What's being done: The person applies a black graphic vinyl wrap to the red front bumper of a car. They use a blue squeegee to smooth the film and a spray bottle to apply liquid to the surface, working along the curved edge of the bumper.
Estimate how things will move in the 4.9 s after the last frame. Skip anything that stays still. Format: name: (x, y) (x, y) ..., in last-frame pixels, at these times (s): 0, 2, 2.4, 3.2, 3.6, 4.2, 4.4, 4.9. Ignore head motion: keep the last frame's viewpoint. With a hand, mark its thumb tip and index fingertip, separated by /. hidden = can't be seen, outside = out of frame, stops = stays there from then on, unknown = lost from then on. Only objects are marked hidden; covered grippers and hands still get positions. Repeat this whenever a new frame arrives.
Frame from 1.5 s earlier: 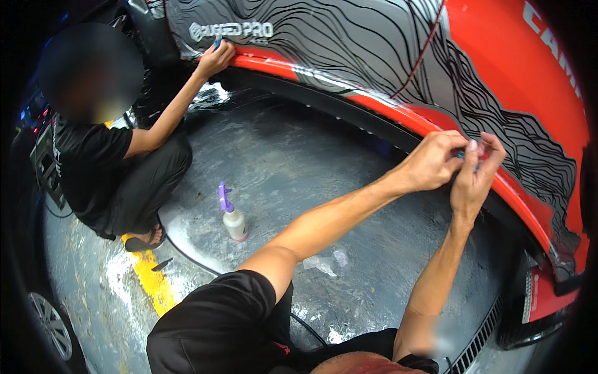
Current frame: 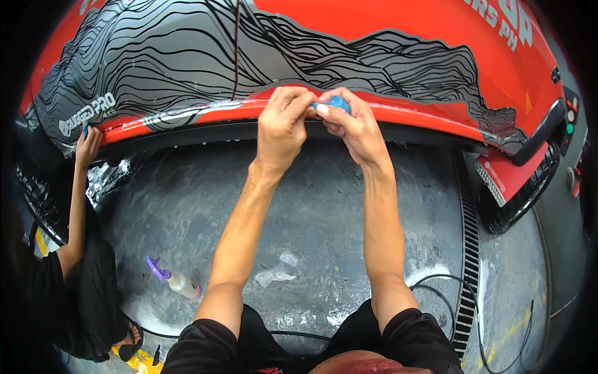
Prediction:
blue squeegee: (333, 106) (422, 102) (433, 106) (444, 73) (460, 71) (442, 76) (455, 71) (458, 72)
spray bottle with purple trigger: (178, 280) (217, 252) (300, 169) (294, 173) (195, 241) (188, 263) stops
left hand: (302, 106)/(312, 95) (201, 218)/(199, 204) (322, 124)/(325, 110) (300, 131)/(303, 118) (177, 211)/(176, 208) (161, 242)/(155, 241) (163, 244)/(156, 242) (171, 250)/(158, 252)
right hand: (321, 107)/(321, 104) (415, 88)/(419, 84) (434, 91)/(435, 88) (439, 65)/(446, 62) (448, 61)/(452, 56) (438, 62)/(441, 57) (447, 60)/(450, 55) (448, 61)/(452, 57)

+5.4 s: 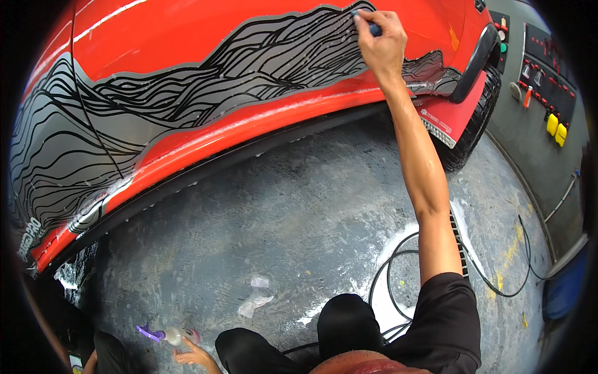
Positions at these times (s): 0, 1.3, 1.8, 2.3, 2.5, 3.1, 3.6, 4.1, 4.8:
blue squeegee: (371, 26) (379, 18) (330, 46) (313, 53) (309, 53) (315, 44) (351, 41) (376, 40) (370, 40)
left hand: (180, 335)/(169, 346) (142, 170)/(105, 173) (166, 171)/(122, 168) (170, 174)/(137, 170) stops
right hand: (365, 14)/(368, 10) (370, 7)/(373, 4) (314, 33)/(318, 27) (297, 42)/(299, 34) (296, 39)/(300, 32) (302, 32)/(305, 28) (334, 30)/(341, 30) (368, 29)/(372, 30) (357, 32)/(360, 30)

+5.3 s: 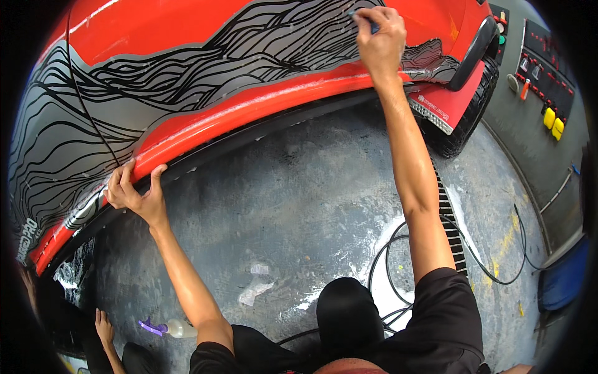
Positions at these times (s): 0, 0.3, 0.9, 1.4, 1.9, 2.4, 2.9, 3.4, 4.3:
blue squeegee: (370, 24) (343, 36) (361, 33) (347, 30) (342, 31) (330, 42) (384, 55) (385, 52) (374, 56)
left hand: (164, 163)/(132, 159) (163, 163)/(131, 159) (163, 164)/(131, 159) (163, 163)/(131, 160) (163, 163)/(132, 159) (147, 161)/(123, 156) outside outside outside
right hand: (356, 16)/(357, 12) (336, 24)/(338, 21) (339, 27)/(341, 27) (328, 24)/(336, 19) (324, 23)/(340, 14) (317, 27)/(335, 18) (371, 44)/(376, 43) (371, 42)/(376, 41) (366, 44)/(373, 42)

